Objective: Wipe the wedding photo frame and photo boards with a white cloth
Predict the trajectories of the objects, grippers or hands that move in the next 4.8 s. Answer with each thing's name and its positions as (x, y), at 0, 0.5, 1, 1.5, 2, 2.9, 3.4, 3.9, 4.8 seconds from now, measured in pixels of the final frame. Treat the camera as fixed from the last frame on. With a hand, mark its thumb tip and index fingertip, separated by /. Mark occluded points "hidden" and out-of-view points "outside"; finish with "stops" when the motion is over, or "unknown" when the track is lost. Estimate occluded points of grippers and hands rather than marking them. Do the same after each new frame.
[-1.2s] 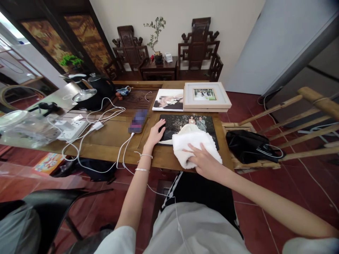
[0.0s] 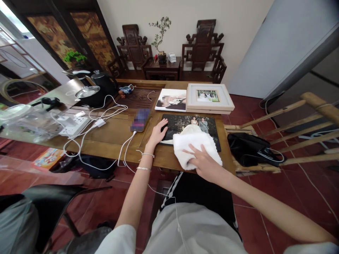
white cloth: (195, 149) (198, 122) (182, 125) (194, 139) (195, 118) (213, 125) (214, 144) (209, 116) (208, 132)
left hand: (167, 127)/(170, 121) (167, 127)/(170, 122) (161, 120)/(162, 112) (168, 124)/(168, 119) (168, 127)/(169, 121) stops
right hand: (202, 166)/(186, 164) (198, 134)/(187, 129) (182, 136)/(170, 134) (203, 152)/(187, 152) (193, 127)/(182, 123) (214, 139)/(201, 132) (219, 161)/(201, 154) (211, 125)/(200, 121) (211, 145)/(197, 139)

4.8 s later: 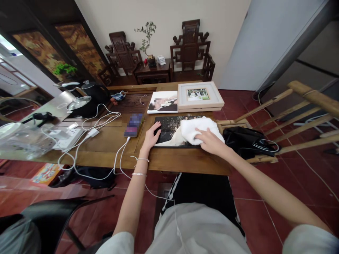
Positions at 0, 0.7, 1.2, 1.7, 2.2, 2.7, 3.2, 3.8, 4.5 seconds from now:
white cloth: (201, 131) (198, 131) (190, 134) (186, 117) (186, 148) (178, 118) (179, 133) (186, 127) (176, 141)
right hand: (205, 143)/(191, 139) (201, 145)/(187, 141) (192, 148)/(178, 144) (184, 126)/(175, 123) (190, 163)/(175, 162) (178, 125)/(168, 124) (177, 147)/(167, 144) (185, 139)/(174, 135) (180, 157)/(169, 158)

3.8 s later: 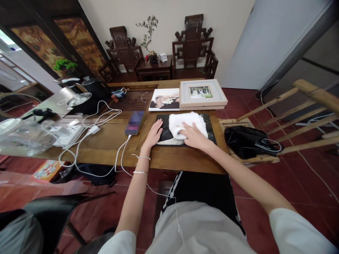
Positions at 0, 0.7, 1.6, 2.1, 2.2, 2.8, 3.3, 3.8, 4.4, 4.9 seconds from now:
white cloth: (188, 126) (178, 140) (169, 114) (204, 117) (206, 125) (205, 128) (203, 117) (203, 141) (187, 114) (188, 143)
left hand: (163, 128)/(164, 121) (157, 123)/(160, 116) (162, 129)/(165, 122) stops
right hand: (187, 138)/(175, 133) (181, 155)/(170, 156) (160, 116)/(157, 114) (200, 125)/(194, 123) (204, 134)/(197, 132) (201, 138)/(195, 136) (198, 125)/(193, 123) (202, 156)/(192, 154) (181, 118)/(177, 118) (187, 160)/(177, 155)

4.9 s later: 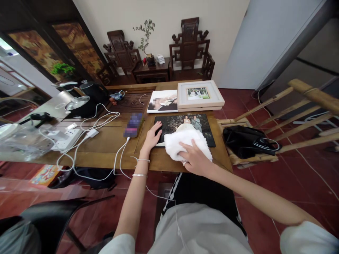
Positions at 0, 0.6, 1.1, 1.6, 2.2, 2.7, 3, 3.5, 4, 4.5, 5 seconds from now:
white cloth: (187, 144) (179, 115) (186, 144) (186, 120) (185, 138) (172, 119) (192, 119) (187, 133) (191, 104) (230, 134) (226, 126)
dark wedding photo board with white back and stand: (183, 131) (183, 131) (183, 131) (183, 131) (183, 131) (183, 131) (183, 131) (182, 130) (177, 109) (194, 123) (183, 135)
left hand: (161, 130)/(163, 124) (161, 130)/(163, 124) (161, 130)/(164, 124) (161, 127)/(161, 121) (161, 127)/(162, 121) (161, 130)/(164, 124) (161, 129)/(162, 123) (144, 117)/(148, 112) (146, 115)/(149, 108) (160, 127)/(164, 129) (157, 127)/(160, 129)
right hand: (186, 161)/(175, 157) (171, 120)/(168, 117) (186, 159)/(175, 156) (179, 127)/(174, 123) (187, 153)/(177, 150) (162, 119)/(160, 117) (184, 124)/(181, 123) (182, 148)/(178, 148) (188, 127)/(188, 127) (232, 120)/(234, 118) (224, 139)/(227, 143)

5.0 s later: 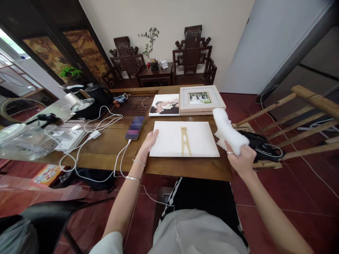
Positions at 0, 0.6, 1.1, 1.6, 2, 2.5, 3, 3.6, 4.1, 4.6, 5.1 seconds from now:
white cloth: (228, 131) (212, 141) (210, 141) (214, 113) (205, 130) (206, 131) (206, 131) (205, 130) (206, 129) (209, 147) (203, 120)
left hand: (158, 130)/(162, 132) (168, 138)/(158, 127) (168, 140)/(160, 131) (168, 138)/(165, 129) (164, 135)/(165, 129) stops
right hand: (226, 144)/(229, 149) (210, 156)/(203, 157) (209, 155)/(200, 155) (211, 127)/(202, 130) (206, 140)/(193, 136) (208, 142)/(195, 137) (207, 143)/(195, 139) (206, 142)/(195, 137) (206, 141)/(194, 136) (213, 162)/(199, 161) (203, 129)/(193, 125)

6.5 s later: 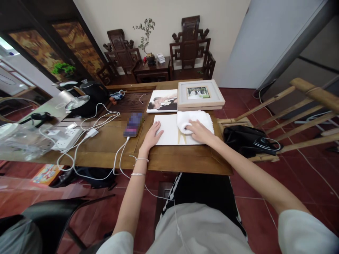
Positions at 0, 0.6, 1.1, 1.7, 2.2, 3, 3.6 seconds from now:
white cloth: (195, 122) (194, 135) (184, 115) (185, 144) (180, 121) (181, 142) (171, 123)
right hand: (195, 132)/(183, 129) (197, 147)/(182, 144) (182, 121)/(172, 120) (183, 156)/(174, 157) (176, 130)/(168, 126) (177, 156)/(170, 156) (166, 134)/(160, 132)

